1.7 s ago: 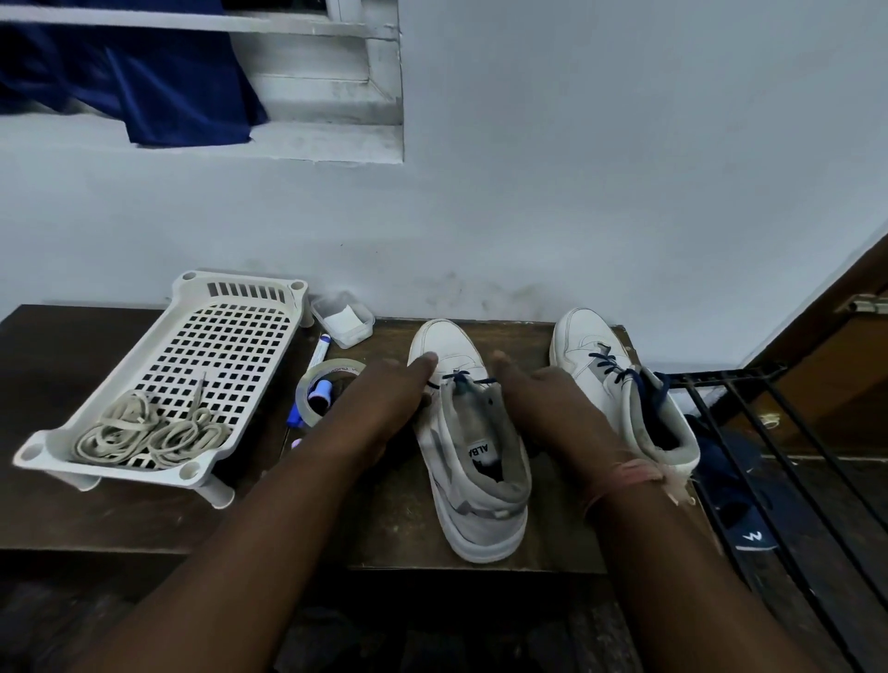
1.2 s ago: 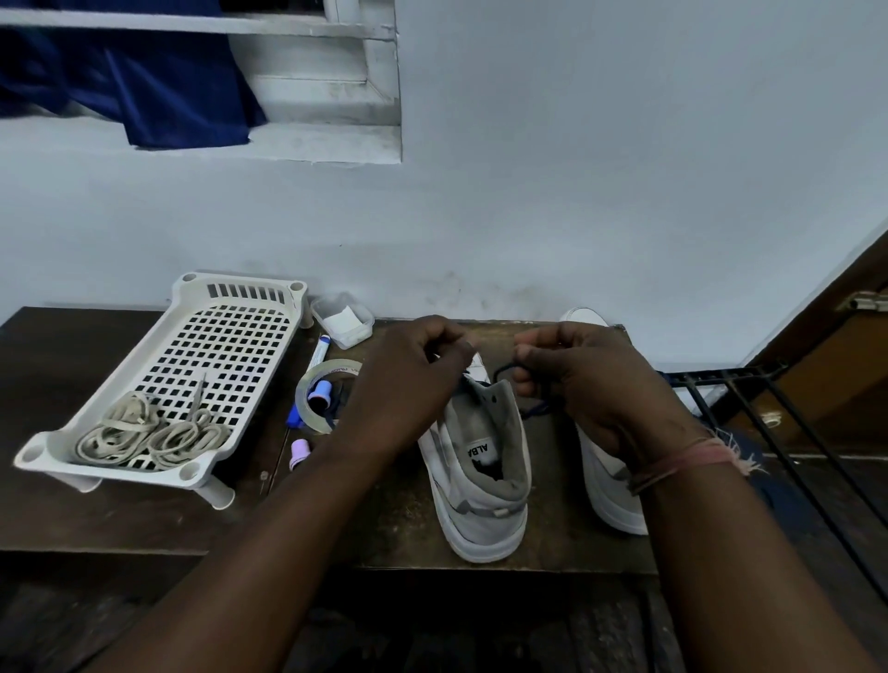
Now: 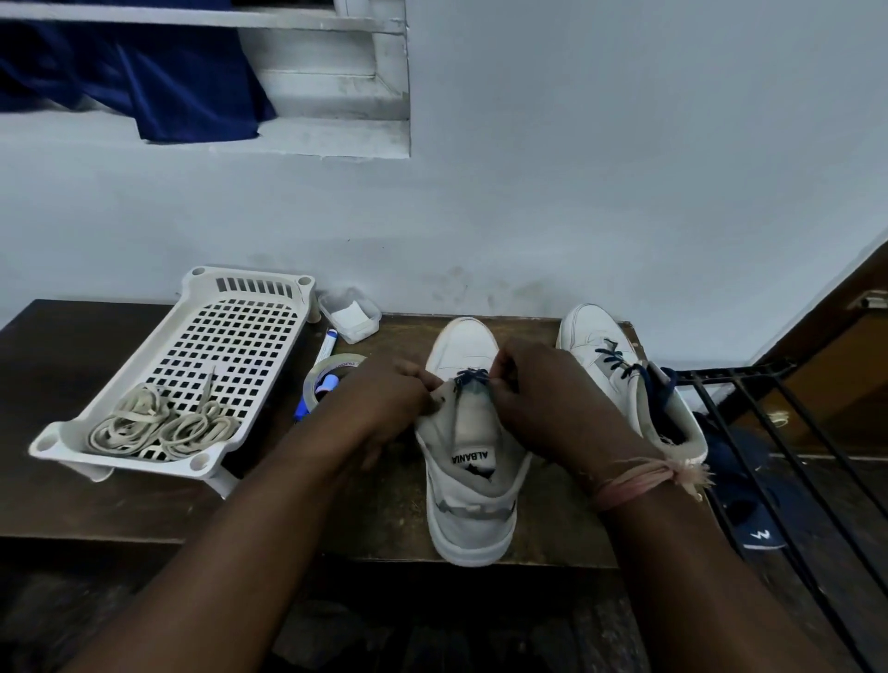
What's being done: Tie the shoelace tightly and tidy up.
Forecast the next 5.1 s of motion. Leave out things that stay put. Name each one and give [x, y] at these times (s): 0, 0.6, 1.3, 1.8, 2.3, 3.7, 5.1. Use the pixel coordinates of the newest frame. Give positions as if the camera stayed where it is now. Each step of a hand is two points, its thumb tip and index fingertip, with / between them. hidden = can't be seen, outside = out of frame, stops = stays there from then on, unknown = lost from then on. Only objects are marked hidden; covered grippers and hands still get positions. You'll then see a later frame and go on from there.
left hand: [440, 405]/[454, 396] [430, 407]/[451, 391] [446, 395]/[460, 400] [421, 369]/[410, 406] [421, 345]/[403, 392] [428, 381]/[412, 393] [445, 315]/[446, 321]
right hand: [499, 377]/[497, 382] [477, 381]/[476, 391] [473, 383]/[468, 380] [501, 394]/[517, 378] [509, 397]/[521, 380] [500, 392]/[508, 381] [508, 327]/[500, 323]

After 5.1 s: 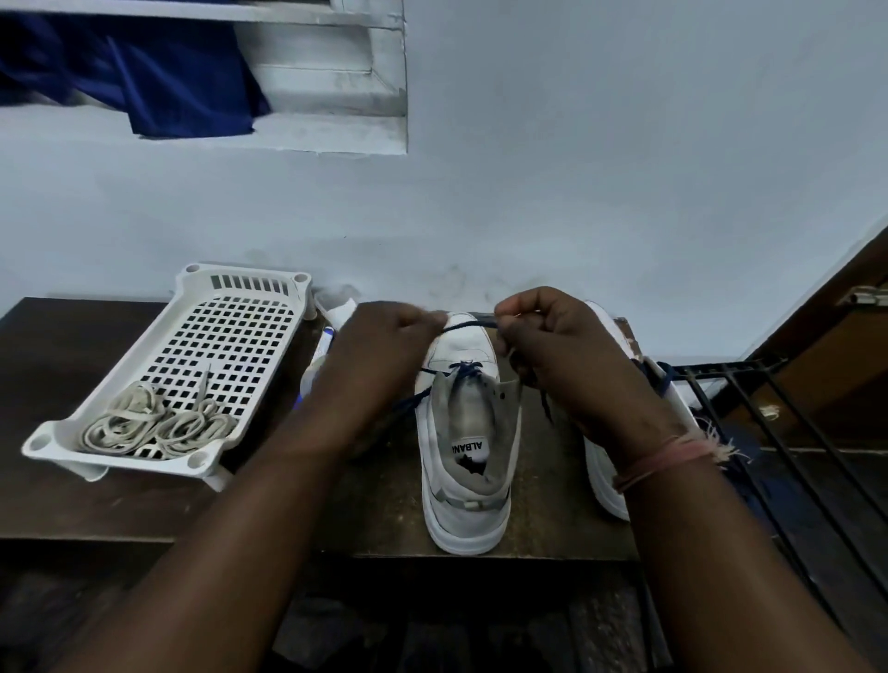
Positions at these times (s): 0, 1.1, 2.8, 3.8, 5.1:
navy blue shoelace: [465, 364] [344, 387] [466, 370] [474, 369] [464, 369]
left hand: [444, 311]/[444, 316] [475, 363]/[479, 378] [459, 371]/[432, 367] [433, 377]/[420, 394] [428, 368]/[421, 384]
right hand: [507, 322]/[498, 319] [493, 376]/[494, 391] [501, 391]/[496, 396] [553, 299]/[574, 343] [508, 368]/[533, 398]

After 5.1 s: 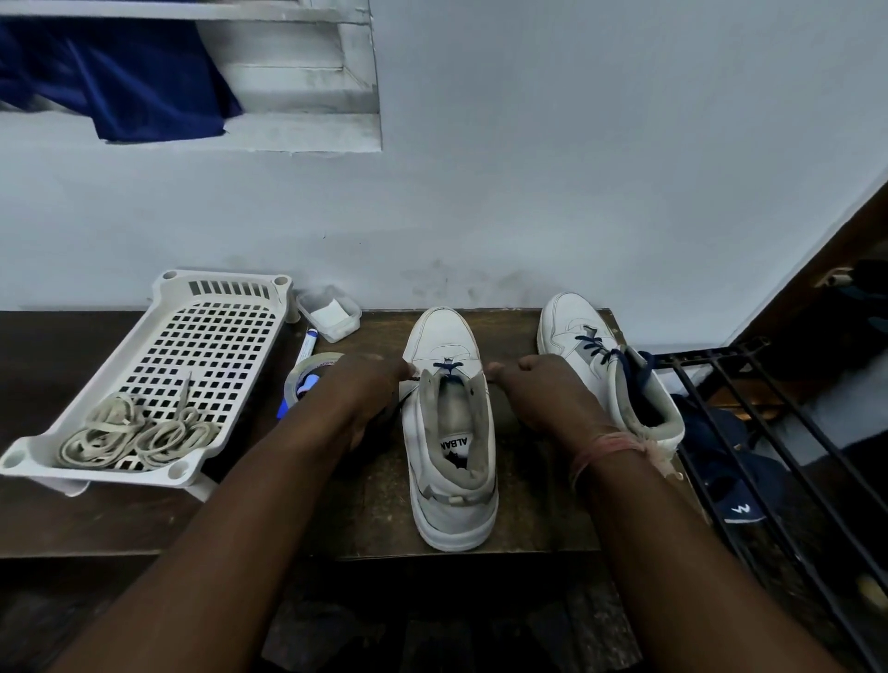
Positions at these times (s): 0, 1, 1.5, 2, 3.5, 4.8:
navy blue shoelace: [448, 366] [444, 364] [443, 373] [438, 370] [432, 374] [397, 409]
left hand: [412, 367]/[405, 383] [441, 386]/[441, 390] [413, 398]/[426, 396] [416, 373]/[429, 375] [333, 257]/[337, 289] [379, 344]/[375, 387]
right hand: [492, 363]/[517, 392] [450, 369]/[437, 354] [461, 379]/[452, 387] [451, 378]/[445, 386] [484, 385]/[499, 366] [478, 381]/[495, 366]

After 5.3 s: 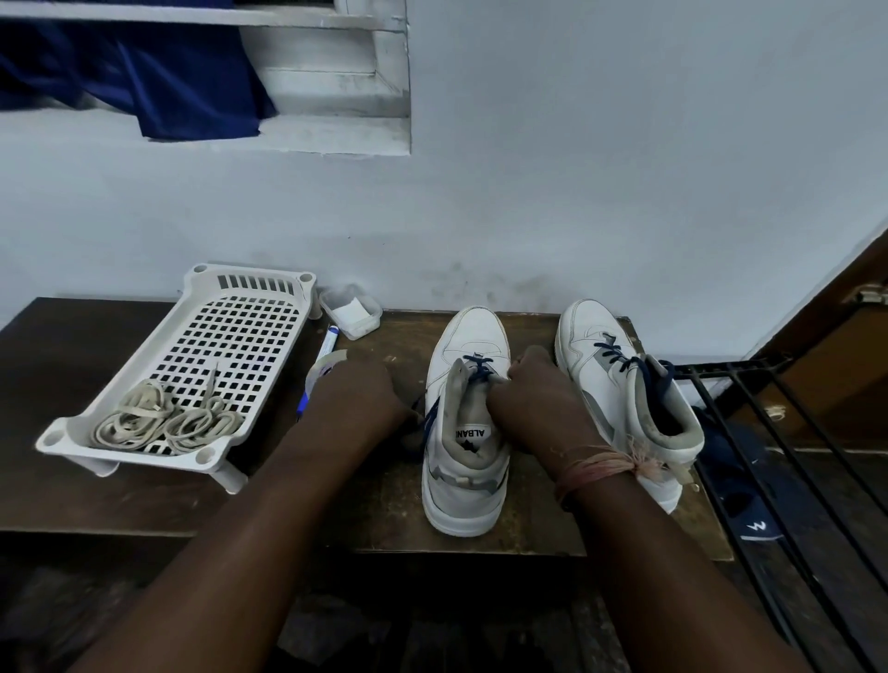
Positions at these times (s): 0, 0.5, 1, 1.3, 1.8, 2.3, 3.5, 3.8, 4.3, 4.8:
navy blue shoelace: [477, 366] [477, 366] [477, 365] [458, 365] [437, 340] [447, 357] [459, 350] [476, 358] stops
left hand: [420, 415]/[378, 387] [451, 389]/[439, 408] [464, 390]/[451, 406] [431, 348]/[427, 371] [442, 275]/[471, 274] [345, 302]/[355, 297] [454, 327]/[477, 281] [472, 326]/[489, 322] [488, 357]/[487, 365] [492, 375]/[487, 380]
right hand: [497, 380]/[514, 364] [497, 380]/[516, 366] [491, 378]/[509, 369] [482, 357]/[496, 369] [425, 329]/[424, 349] [553, 277]/[538, 311] [504, 326]/[480, 319] [480, 327]/[491, 329] [516, 383]/[507, 393] [512, 388]/[492, 388]

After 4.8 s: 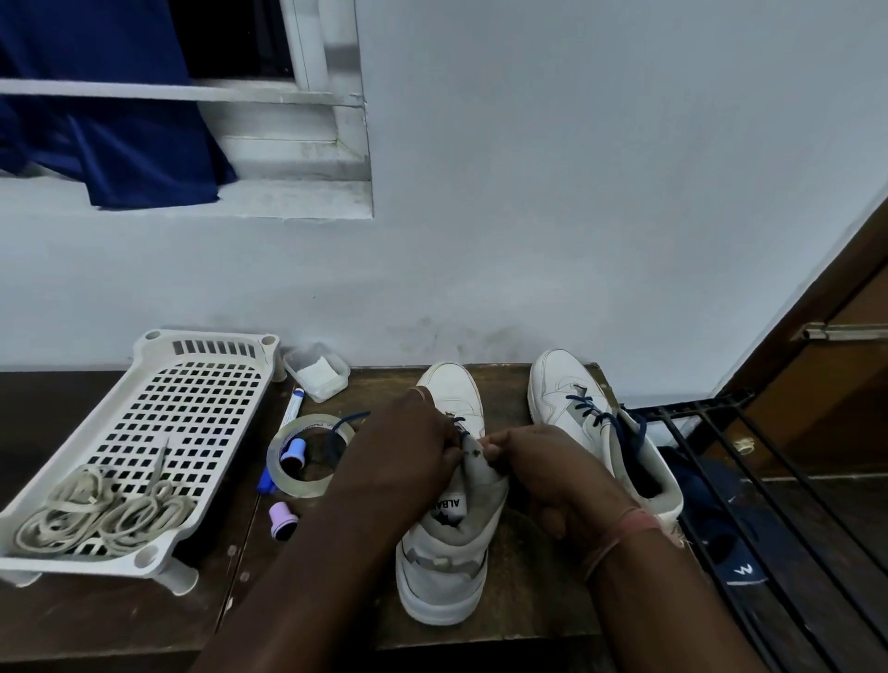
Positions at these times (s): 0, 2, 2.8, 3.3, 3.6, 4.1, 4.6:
navy blue shoelace: [455, 422] [344, 429] [439, 423] [448, 433] [444, 431] [454, 430] [444, 426]
left hand: [465, 439]/[460, 444] [462, 435]/[462, 435] [443, 444]/[415, 441] [435, 435]/[421, 471] [433, 439]/[427, 468] [451, 417]/[443, 465] [417, 430]/[404, 457]
right hand: [487, 451]/[466, 452] [493, 454]/[475, 466] [507, 393]/[497, 385] [583, 323]/[590, 349] [477, 427]/[492, 465] [491, 424]/[491, 403] [481, 427]/[513, 457]

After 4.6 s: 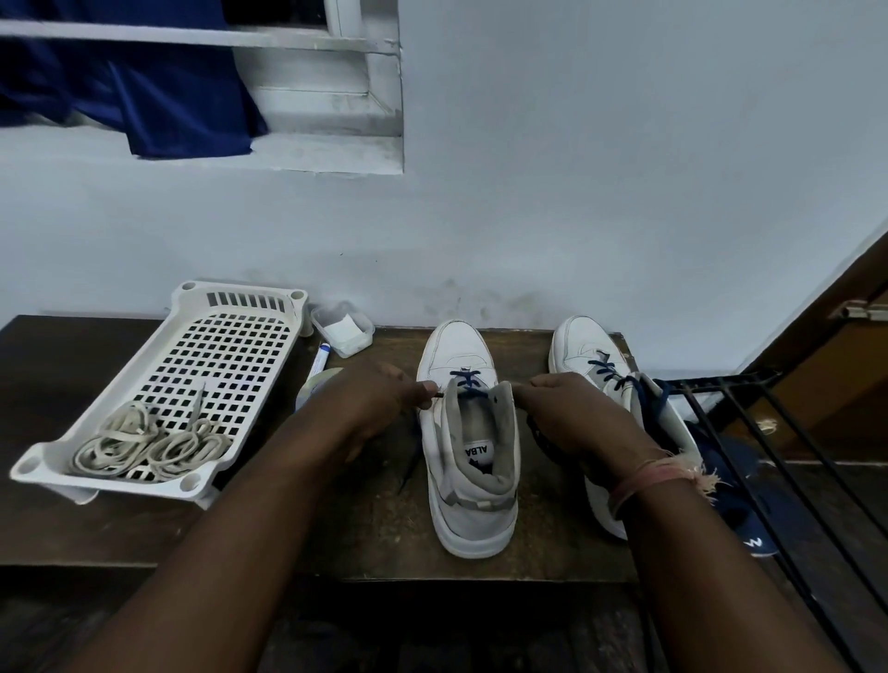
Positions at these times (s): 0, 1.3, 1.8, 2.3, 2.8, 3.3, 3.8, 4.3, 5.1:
navy blue shoelace: [466, 382] [467, 384] [457, 385] [455, 386] [398, 470] [418, 398] [410, 376] [426, 406] [441, 404]
left hand: [440, 384]/[426, 408] [433, 400]/[440, 403] [432, 396]/[441, 398] [436, 394]/[443, 394] [431, 386]/[447, 392] [349, 330]/[337, 316] [367, 278]/[371, 305] [425, 392]/[403, 426] [429, 417]/[415, 425]
right hand: [502, 385]/[533, 414] [479, 365]/[453, 363] [478, 394]/[458, 400] [470, 395]/[455, 400] [456, 389]/[451, 391] [483, 404]/[509, 387] [488, 396]/[508, 385] [499, 400]/[514, 392] [484, 394]/[500, 391]

